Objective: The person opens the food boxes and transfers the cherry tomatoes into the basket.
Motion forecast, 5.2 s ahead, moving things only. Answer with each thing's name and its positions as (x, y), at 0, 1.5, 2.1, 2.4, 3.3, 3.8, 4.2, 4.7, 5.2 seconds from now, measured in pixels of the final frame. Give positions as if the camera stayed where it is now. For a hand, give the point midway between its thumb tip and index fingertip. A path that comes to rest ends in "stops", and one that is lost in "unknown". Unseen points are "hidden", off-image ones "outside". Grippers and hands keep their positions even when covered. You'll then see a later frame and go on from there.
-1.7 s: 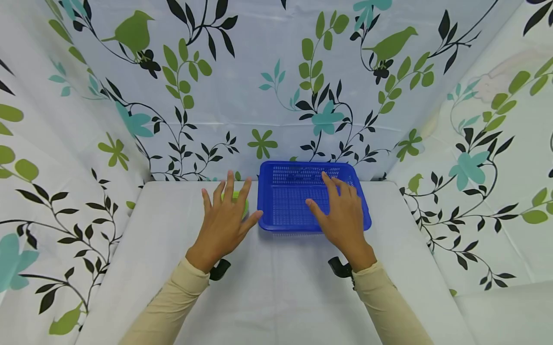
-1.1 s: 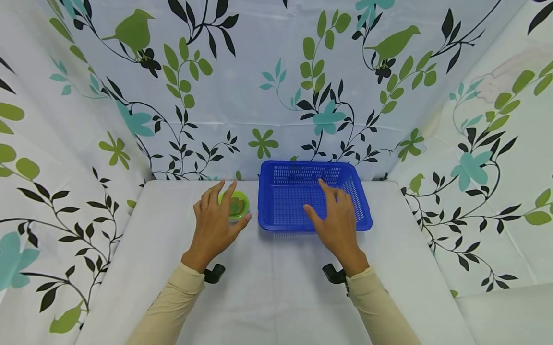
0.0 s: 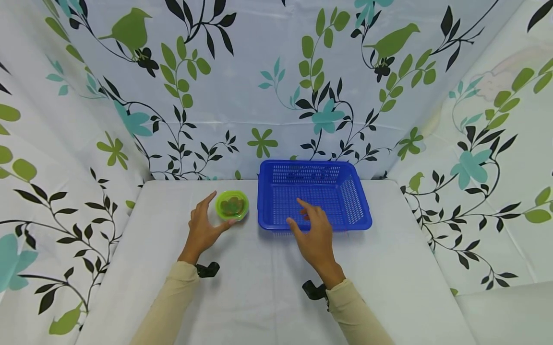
right hand: (288, 209) (241, 224) (233, 223) (233, 220) (234, 217) stops

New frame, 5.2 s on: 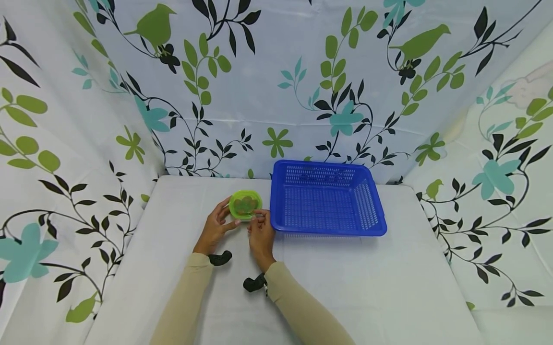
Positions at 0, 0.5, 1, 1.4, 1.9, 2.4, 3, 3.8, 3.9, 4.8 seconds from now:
green plastic lid: (245, 204) (243, 204) (242, 204) (238, 205) (232, 207) (233, 206) (233, 206) (233, 205) (233, 205) (244, 223)
left hand: (232, 209) (230, 209) (229, 209) (225, 210) (220, 211) stops
right hand: (249, 213) (250, 211) (251, 208) (247, 210) (242, 210) (243, 211) (242, 208) (236, 213) (236, 214) (247, 237)

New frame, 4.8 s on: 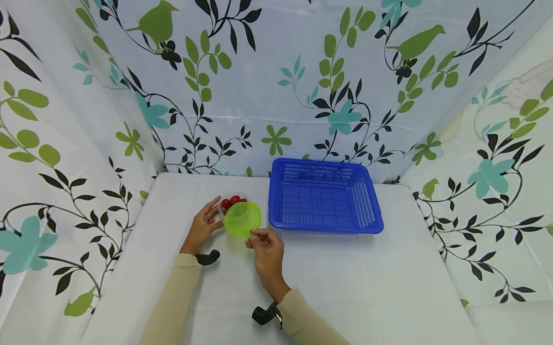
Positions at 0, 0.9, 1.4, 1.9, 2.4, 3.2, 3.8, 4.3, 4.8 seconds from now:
green plastic lid: (243, 219) (250, 240) (250, 243) stops
right hand: (246, 234) (252, 251) (252, 252) (252, 252) (253, 254) (251, 250) (241, 233) (233, 221) (230, 210)

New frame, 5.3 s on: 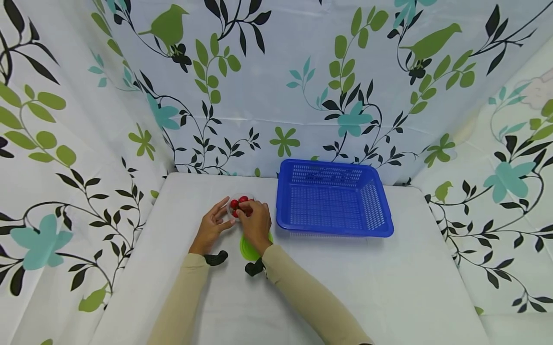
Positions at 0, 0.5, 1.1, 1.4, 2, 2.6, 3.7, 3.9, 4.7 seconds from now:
cherry tomato with green stem: hidden hidden hidden (239, 209) (236, 209) (237, 204) (263, 190) (268, 190) (284, 189)
right hand: (234, 207) (233, 206) (233, 206) (233, 206) (233, 202) (238, 195) (261, 184) (265, 183) (283, 183)

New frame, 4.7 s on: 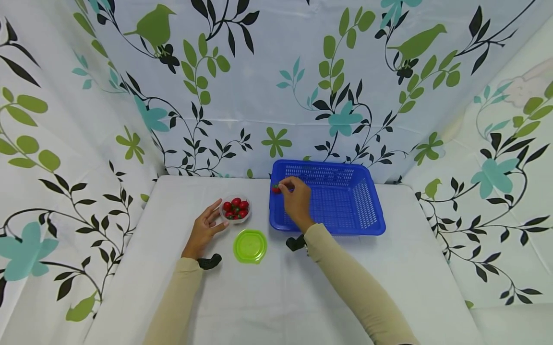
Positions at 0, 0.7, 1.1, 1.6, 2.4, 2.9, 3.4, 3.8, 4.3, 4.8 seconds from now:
cherry tomato with green stem: (276, 190) (284, 192) (285, 196) (284, 199) stops
right hand: (276, 184) (283, 186) (284, 190) (283, 193) (282, 193) (281, 194) (281, 195) (281, 197) (281, 197) (283, 187)

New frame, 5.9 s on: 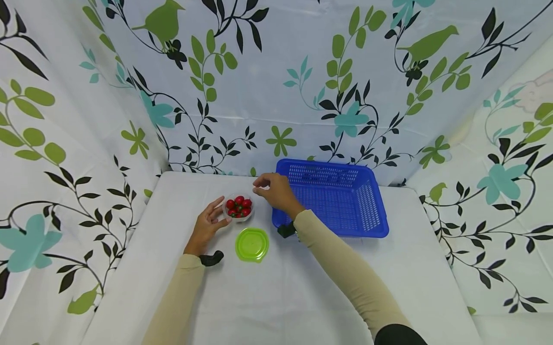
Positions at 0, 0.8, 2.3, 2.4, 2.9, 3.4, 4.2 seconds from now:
right hand: (250, 188) (231, 195) (226, 202) (226, 202) (226, 203) (229, 198) (234, 194)

